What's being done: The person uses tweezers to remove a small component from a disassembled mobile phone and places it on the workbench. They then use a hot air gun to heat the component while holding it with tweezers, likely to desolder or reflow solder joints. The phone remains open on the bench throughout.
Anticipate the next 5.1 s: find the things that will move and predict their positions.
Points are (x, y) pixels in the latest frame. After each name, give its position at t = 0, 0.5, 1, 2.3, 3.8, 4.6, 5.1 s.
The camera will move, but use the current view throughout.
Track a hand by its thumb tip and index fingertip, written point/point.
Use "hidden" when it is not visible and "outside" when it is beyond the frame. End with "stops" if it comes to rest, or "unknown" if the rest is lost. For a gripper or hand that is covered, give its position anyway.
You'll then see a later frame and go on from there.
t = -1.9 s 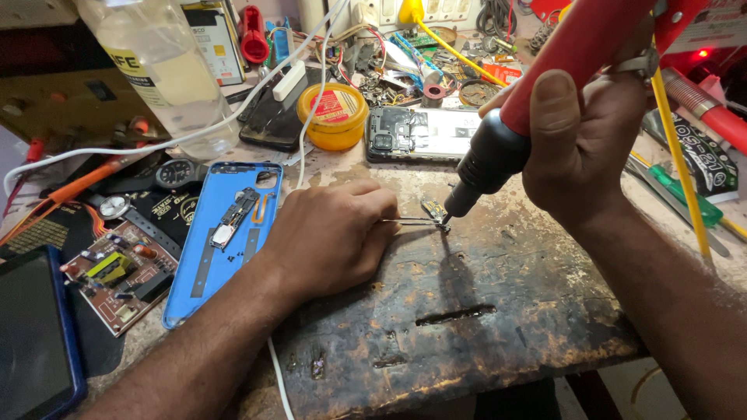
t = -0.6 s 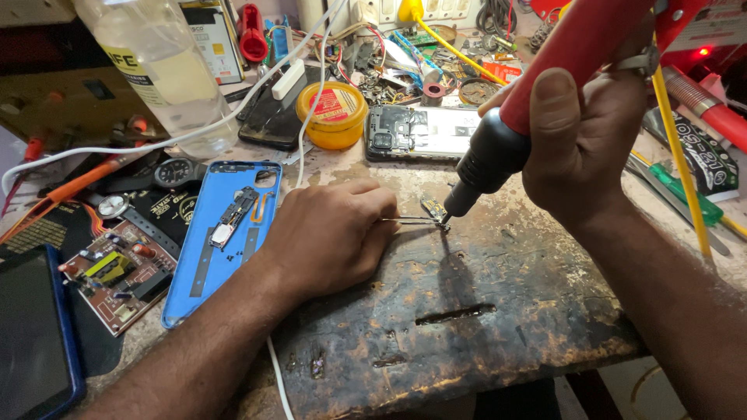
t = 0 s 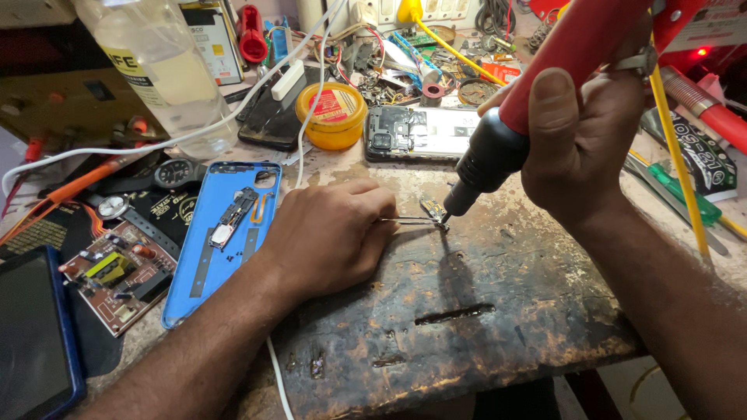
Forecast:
red hot air gun with black nozzle: (532, 99) (531, 98) (530, 98) (530, 98) (535, 94) (575, 49) (511, 65)
dark metal tweezers: (401, 220) (401, 220) (400, 220) (400, 220) (403, 223) (377, 162) hidden
right hand: (543, 89)/(528, 81) (548, 86)/(530, 78) (545, 88)/(534, 75) (549, 93)/(542, 59) (561, 80)/(551, 68) (634, 33)/(616, 13) (539, 46)/(541, 33)

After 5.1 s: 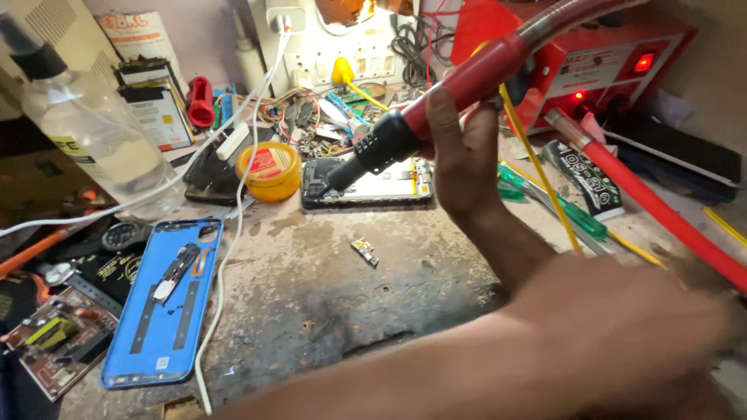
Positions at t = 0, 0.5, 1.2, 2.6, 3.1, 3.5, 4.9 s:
red hot air gun with black nozzle: (426, 113) (431, 105) (404, 115) (410, 106) (404, 112) stops
left hand: (651, 356)/(653, 325) (686, 155)/(667, 125) (640, 153)/(629, 130) (669, 131)/(650, 112) (635, 177)/(629, 133) (631, 178)/(624, 132) (738, 208)/(724, 190)
right hand: (442, 98)/(449, 85) (434, 100)/(439, 86) (399, 115)/(385, 111) (403, 112)/(392, 107) (388, 124)/(375, 126) (388, 127)/(377, 127) (381, 127)/(380, 114)

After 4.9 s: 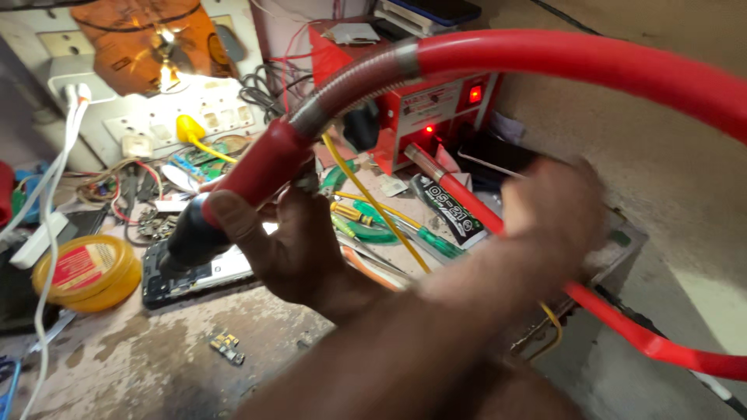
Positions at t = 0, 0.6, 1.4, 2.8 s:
red hot air gun with black nozzle: (247, 182) (342, 153) (357, 154) (355, 162)
left hand: (578, 210)/(566, 194) (50, 257)/(112, 250) (168, 237)/(207, 221) (294, 333)/(239, 280)
right hand: (219, 206)/(229, 182) (370, 147)/(356, 99) (386, 149)/(372, 96) (393, 158)/(366, 127)

